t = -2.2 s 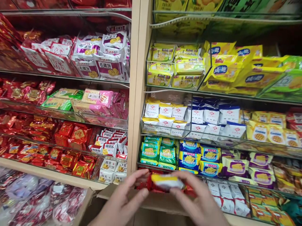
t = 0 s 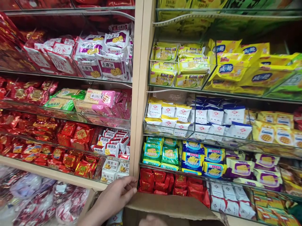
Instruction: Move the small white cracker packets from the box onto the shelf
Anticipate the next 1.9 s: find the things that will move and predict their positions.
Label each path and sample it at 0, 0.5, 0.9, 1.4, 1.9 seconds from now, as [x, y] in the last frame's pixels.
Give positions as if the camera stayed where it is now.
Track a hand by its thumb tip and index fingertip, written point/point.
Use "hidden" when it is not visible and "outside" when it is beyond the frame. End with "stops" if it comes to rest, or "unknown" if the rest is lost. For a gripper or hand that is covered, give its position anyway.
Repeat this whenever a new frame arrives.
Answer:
white cracker packet with yellow ends: hidden hidden outside [160, 190] [162, 190]
left hand: [135, 188]/[138, 183] [133, 189]/[137, 183] [135, 181]/[139, 172] [152, 173]/[154, 185] [147, 184]/[150, 179]

